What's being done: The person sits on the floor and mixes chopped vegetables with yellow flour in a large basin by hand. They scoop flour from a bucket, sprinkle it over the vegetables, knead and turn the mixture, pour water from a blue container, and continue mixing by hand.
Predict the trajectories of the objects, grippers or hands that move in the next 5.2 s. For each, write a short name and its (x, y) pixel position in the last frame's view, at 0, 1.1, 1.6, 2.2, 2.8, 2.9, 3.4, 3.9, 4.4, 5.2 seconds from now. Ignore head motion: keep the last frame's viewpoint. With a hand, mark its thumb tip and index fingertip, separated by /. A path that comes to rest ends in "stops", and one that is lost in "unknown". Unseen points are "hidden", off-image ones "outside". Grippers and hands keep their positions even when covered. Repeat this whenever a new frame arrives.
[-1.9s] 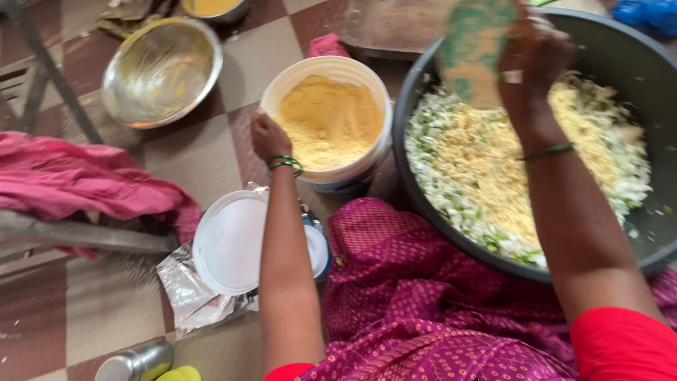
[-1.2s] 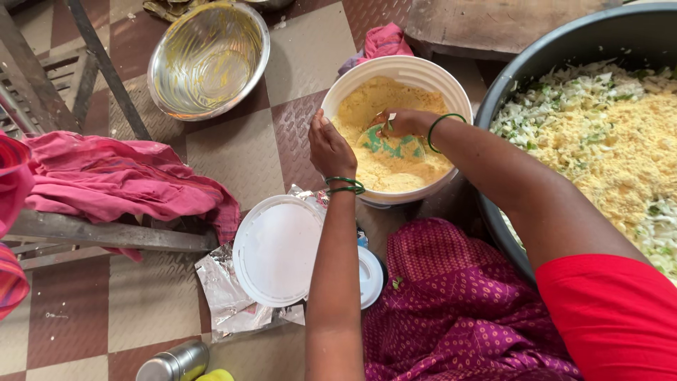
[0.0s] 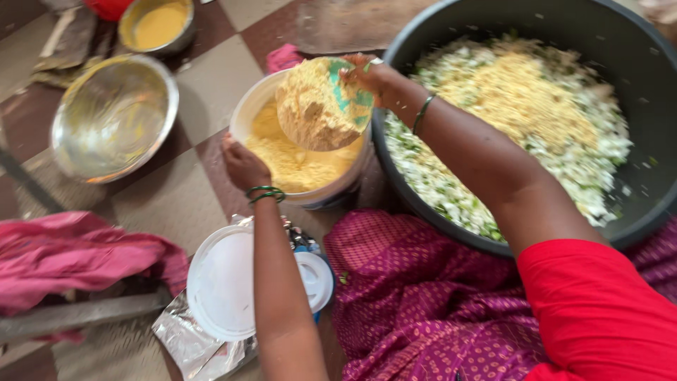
green plastic plate scoop: (325, 104) (628, 86) (503, 40) (393, 43) (271, 129) (273, 131) (287, 118) (394, 85) (537, 155) (501, 86)
left hand: (221, 127)/(221, 120) (251, 126)/(252, 122) (236, 121)/(238, 117) (206, 132)/(209, 125) (208, 127)/(206, 118) (204, 125)/(202, 116) (205, 124)/(205, 115) (217, 127)/(222, 118) (229, 122)/(233, 118) (227, 115)/(232, 110)
right hand: (326, 64)/(323, 57) outside (528, 24)/outside outside (269, 120)/(250, 121) (271, 124)/(254, 125) (283, 85)/(265, 81) (413, 47)/(398, 34) (580, 133)/(582, 114) (536, 59)/(539, 38)

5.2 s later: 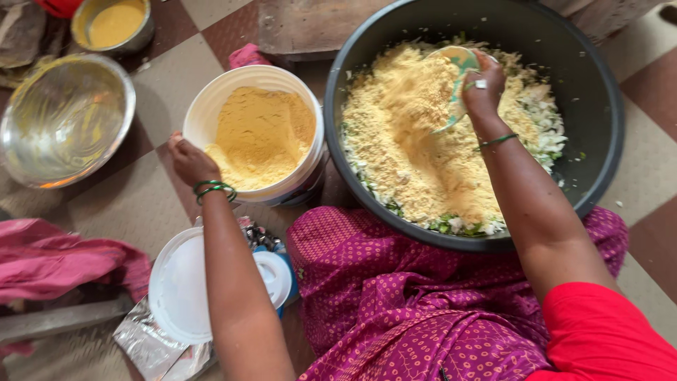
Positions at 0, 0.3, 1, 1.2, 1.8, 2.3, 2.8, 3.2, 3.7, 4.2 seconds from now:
green plastic plate scoop: (442, 90) (555, 72) (475, 12) (319, 44) (275, 141) (252, 104) (506, 100) (577, 98) (502, 39) (579, 126)
left hand: (164, 123)/(171, 117) (165, 123)/(172, 116) (148, 122)/(157, 113) (145, 125)/(152, 117) (145, 125)/(148, 116) (153, 126)/(155, 116) (165, 129)/(172, 122) (173, 126)/(178, 123) (172, 122)/(177, 115) (171, 124)/(176, 121)
right hand: (472, 65)/(474, 45) (601, 58)/(617, 25) outside (338, 8)/outside (246, 121)/(226, 116) (255, 75)/(237, 59) (550, 86)/(554, 68) (617, 96)/(631, 73) (541, 26)/outside (623, 119)/(635, 89)

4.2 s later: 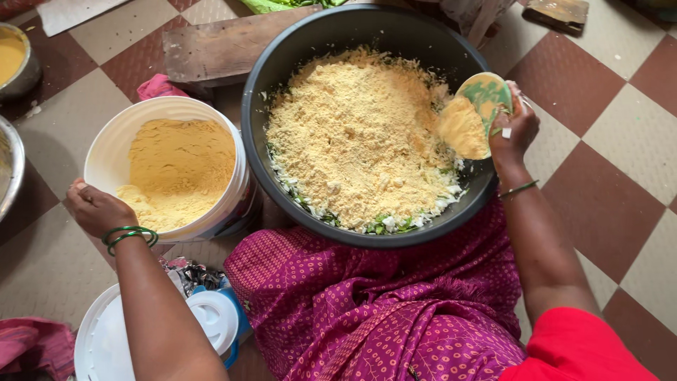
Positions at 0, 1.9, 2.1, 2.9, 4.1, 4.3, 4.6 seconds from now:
green plastic plate scoop: (477, 115) (180, 166) stops
right hand: (506, 105)/(509, 79) (377, 182)/(367, 171) (345, 200)/(327, 191) (402, 166)/(400, 156) (425, 94)/(430, 98) (418, 102)/(424, 106) (418, 119)/(425, 126)

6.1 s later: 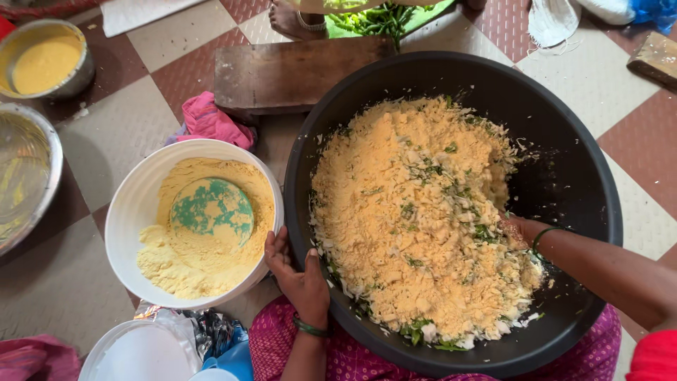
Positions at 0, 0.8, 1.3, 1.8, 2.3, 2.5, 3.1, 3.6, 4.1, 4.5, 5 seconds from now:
left hand: (312, 251)/(271, 232) (310, 256)/(268, 235) (307, 261)/(266, 239) (306, 264)/(264, 241) (307, 261)/(270, 240) (307, 259)/(269, 237) (307, 258)/(269, 233) (307, 260)/(277, 227) (309, 261)/(277, 224) (304, 248)/(274, 206) (302, 242)/(272, 202)
right hand: (455, 220)/(456, 208) (397, 230)/(394, 183) (453, 292)/(425, 273) (507, 211)/(511, 185) (479, 241)/(475, 227) (467, 257)/(462, 243) (468, 243)/(467, 211) (432, 335)/(412, 323) (512, 237)/(480, 230) (398, 316)/(393, 306) (478, 288)/(467, 274)

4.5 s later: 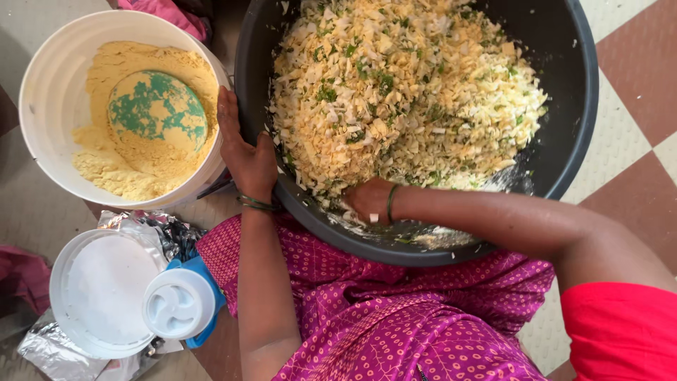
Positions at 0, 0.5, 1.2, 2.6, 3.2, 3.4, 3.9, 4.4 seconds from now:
left hand: (259, 139)/(221, 87) (258, 133)/(217, 82) (261, 125)/(222, 72) (264, 129)/(226, 74) (267, 117)/(210, 72) (267, 117)/(210, 69) (266, 120)/(213, 71) (268, 118)/(216, 70)
right hand: (361, 214)/(357, 206) (440, 191)/(432, 179) (360, 205)/(352, 189) (405, 167)/(411, 150) (384, 175)/(391, 167) (387, 153)/(394, 148) (330, 174)/(320, 149) (447, 125)/(425, 115)

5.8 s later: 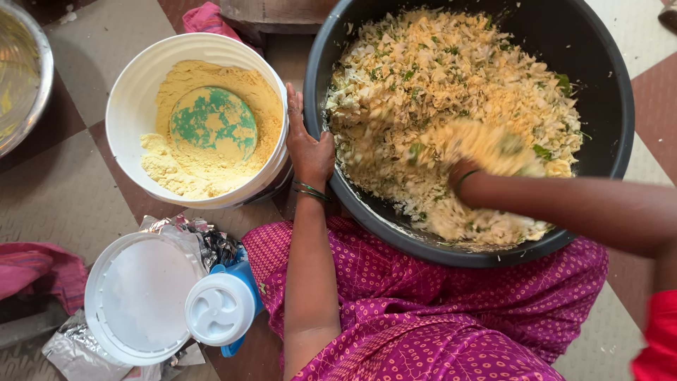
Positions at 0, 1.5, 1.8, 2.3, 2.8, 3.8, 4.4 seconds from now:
right hand: (459, 194)/(443, 185) (448, 173)/(444, 165) (369, 164)/(361, 151) (391, 186)/(391, 182) (425, 154)/(423, 153) (449, 181)/(443, 176) (372, 153)/(372, 145)

